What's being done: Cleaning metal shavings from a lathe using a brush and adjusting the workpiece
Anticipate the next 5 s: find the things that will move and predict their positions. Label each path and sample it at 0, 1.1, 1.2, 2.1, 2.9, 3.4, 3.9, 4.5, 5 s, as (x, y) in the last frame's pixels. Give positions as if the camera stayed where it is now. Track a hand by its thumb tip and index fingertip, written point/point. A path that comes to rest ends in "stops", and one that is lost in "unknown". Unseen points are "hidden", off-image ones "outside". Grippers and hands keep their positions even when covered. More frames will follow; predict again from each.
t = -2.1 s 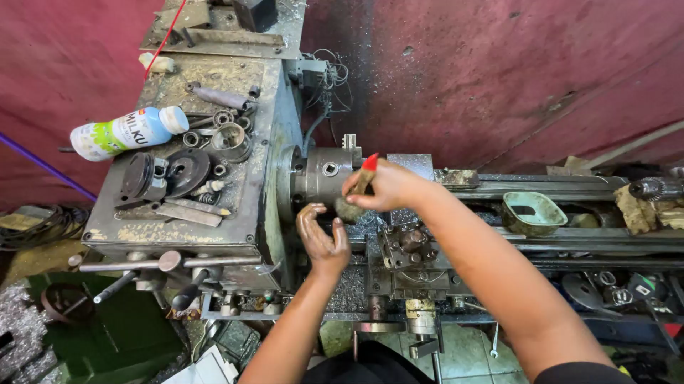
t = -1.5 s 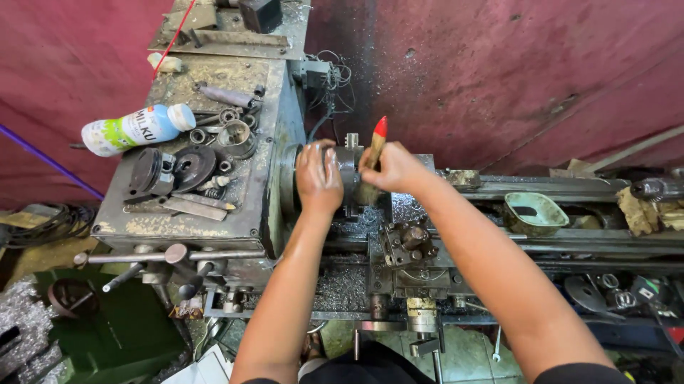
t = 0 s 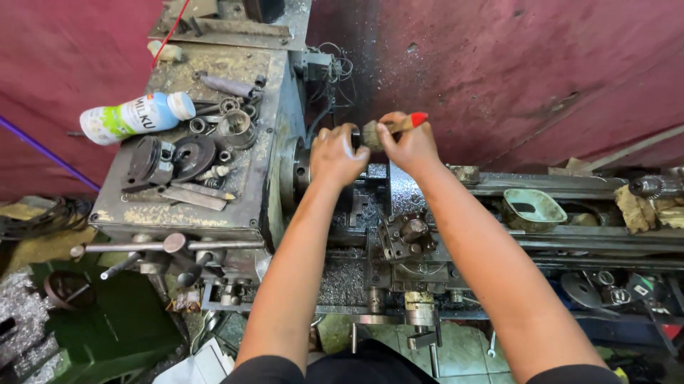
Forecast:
wooden brush with red tip: (392, 128) (400, 126) (398, 123) (357, 170) (369, 134) (373, 134) (385, 141) (384, 154) (343, 131)
left hand: (364, 149)/(355, 129) (358, 164)/(355, 140) (361, 175)/(355, 148) (360, 217)/(355, 197) (360, 219)/(357, 201) (359, 222)/(357, 201) (359, 238)/(359, 220) (362, 255)/(362, 234) (384, 195)/(381, 166)
right hand: (381, 127)/(380, 122) (388, 123)/(382, 124) (382, 121)/(379, 115) (338, 181)/(336, 178) (358, 142)/(352, 135) (359, 135)/(354, 134) (369, 146)/(359, 148) (378, 158)/(374, 163) (334, 139)/(329, 129)

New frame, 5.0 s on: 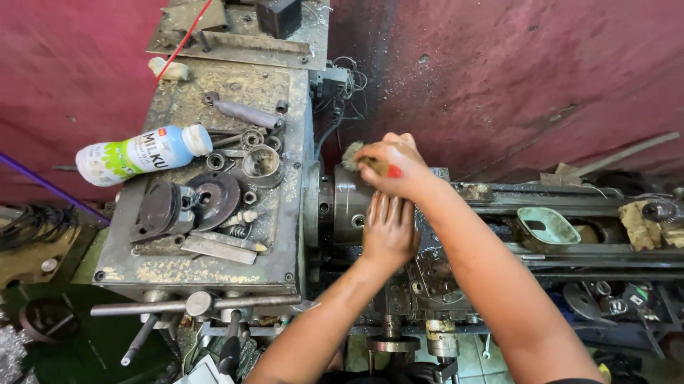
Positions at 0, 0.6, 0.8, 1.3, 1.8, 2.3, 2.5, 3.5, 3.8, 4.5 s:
wooden brush with red tip: (372, 163) (370, 162) (404, 140) (430, 137) (366, 206) (354, 216) (378, 159) (413, 214) (388, 183) (398, 143)
left hand: (413, 228)/(412, 200) (421, 201)/(413, 177) (423, 205)/(411, 175) (399, 189)/(393, 175) (400, 261)/(395, 236) (394, 278)/(392, 255) (392, 271)/(391, 255) (369, 262)/(364, 250) (385, 241)/(379, 234) (408, 267)/(405, 261)
right hand: (362, 173)/(355, 161) (356, 160)/(364, 166) (392, 132)/(387, 137) (416, 131)/(409, 133) (353, 222)/(348, 210) (337, 226)/(338, 221) (359, 163)/(359, 156) (409, 223)/(401, 214) (370, 194)/(368, 183) (387, 146)/(388, 144)

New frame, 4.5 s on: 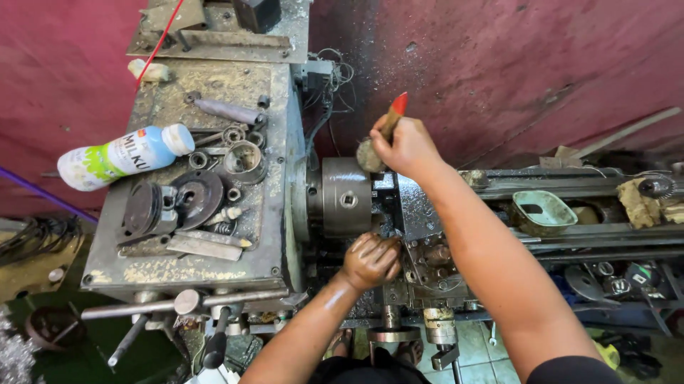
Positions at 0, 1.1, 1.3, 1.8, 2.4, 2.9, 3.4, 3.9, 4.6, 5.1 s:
wooden brush with red tip: (384, 132) (386, 199) (405, 177) (362, 138) (388, 142) (390, 137) (335, 146) (386, 131) (389, 147) (394, 169)
left hand: (399, 256)/(397, 251) (383, 259)/(381, 254) (379, 258)/(377, 254) (392, 253)/(390, 246) (387, 218)/(383, 207) (385, 222)/(382, 214) (388, 188)/(368, 172) (383, 209)/(376, 199) (374, 258)/(373, 246) (373, 263)/(373, 245)
right hand: (372, 135)/(373, 133) (380, 197)/(390, 202) (385, 175)/(387, 172) (347, 146)/(344, 138) (374, 150)/(373, 145) (374, 143)/(371, 138) (320, 163)/(315, 152) (373, 139)/(372, 131) (372, 150)/(370, 143) (382, 177)/(388, 172)

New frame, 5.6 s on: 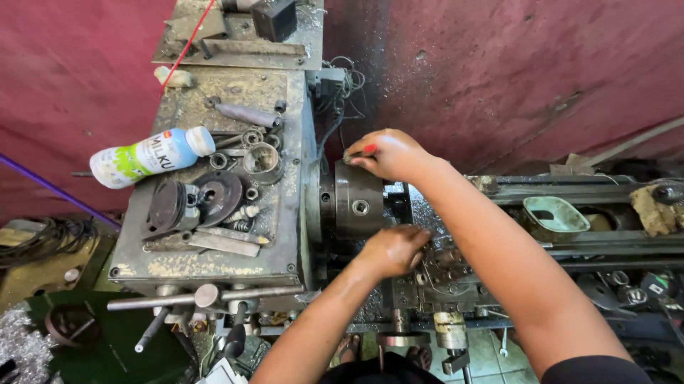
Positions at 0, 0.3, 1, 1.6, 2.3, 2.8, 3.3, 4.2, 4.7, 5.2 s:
wooden brush with red tip: (359, 156) (381, 134) (397, 142) (387, 142) (377, 159) (403, 171) (405, 182) (438, 148) (432, 141) (396, 179)
left hand: (419, 255)/(428, 237) (422, 259)/(430, 231) (420, 243)/(419, 220) (393, 185)/(392, 182) (392, 256)/(390, 252) (385, 263)/(387, 256) (373, 247)/(370, 235) (388, 182)/(369, 152) (395, 171)/(380, 158) (389, 218)/(385, 200)
right hand: (351, 162)/(347, 156) (363, 138)/(355, 134) (380, 143)/(378, 140) (377, 145)/(373, 141) (360, 164)/(354, 161) (385, 172)/(386, 171) (393, 194)/(401, 191) (421, 142)/(419, 142) (405, 137)/(412, 128) (367, 196)/(368, 187)

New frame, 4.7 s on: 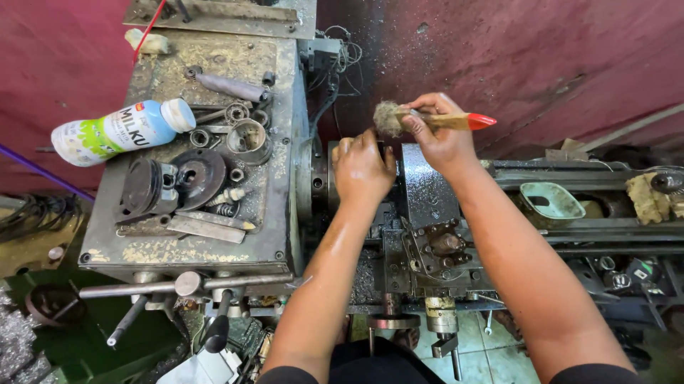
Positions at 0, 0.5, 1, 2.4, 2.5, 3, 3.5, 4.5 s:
wooden brush with red tip: (431, 122) (391, 162) (386, 137) (385, 175) (385, 177) (374, 187) (383, 170) (406, 156)
left hand: (389, 153)/(374, 139) (382, 202)/(378, 184) (380, 222)/(380, 204) (375, 219)/(355, 197) (375, 219)/(356, 196) (376, 221)/(355, 197) (374, 221)/(350, 193) (363, 107)/(358, 105)
right hand: (402, 117)/(409, 108) (359, 180)/(361, 170) (371, 145)/(373, 136) (380, 197)/(377, 187) (380, 192)/(377, 182) (370, 199)/(379, 196) (365, 192)/(388, 190) (390, 186)/(380, 179)

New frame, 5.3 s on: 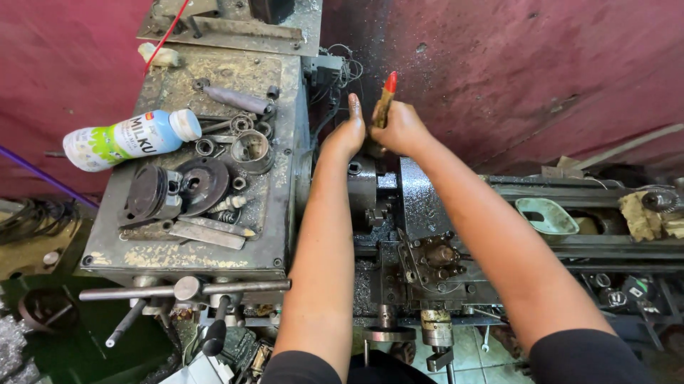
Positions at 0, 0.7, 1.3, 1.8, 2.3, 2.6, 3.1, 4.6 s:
wooden brush with red tip: (382, 112) (395, 153) (429, 135) (435, 167) (400, 209) (404, 207) (409, 200) (409, 202)
left hand: (351, 95)/(357, 131) (372, 103)/(363, 136) (380, 170)/(373, 143) (381, 240)/(374, 212) (349, 164)/(353, 144) (371, 99)/(370, 135) (356, 91)/(375, 128) (369, 99)/(378, 139)
right hand: (370, 128)/(376, 123) (383, 163)/(388, 158) (411, 134)/(413, 129) (407, 186)/(401, 178) (393, 228)/(380, 227) (395, 224)/(382, 223) (396, 221)/(385, 220) (396, 217)/(383, 219)

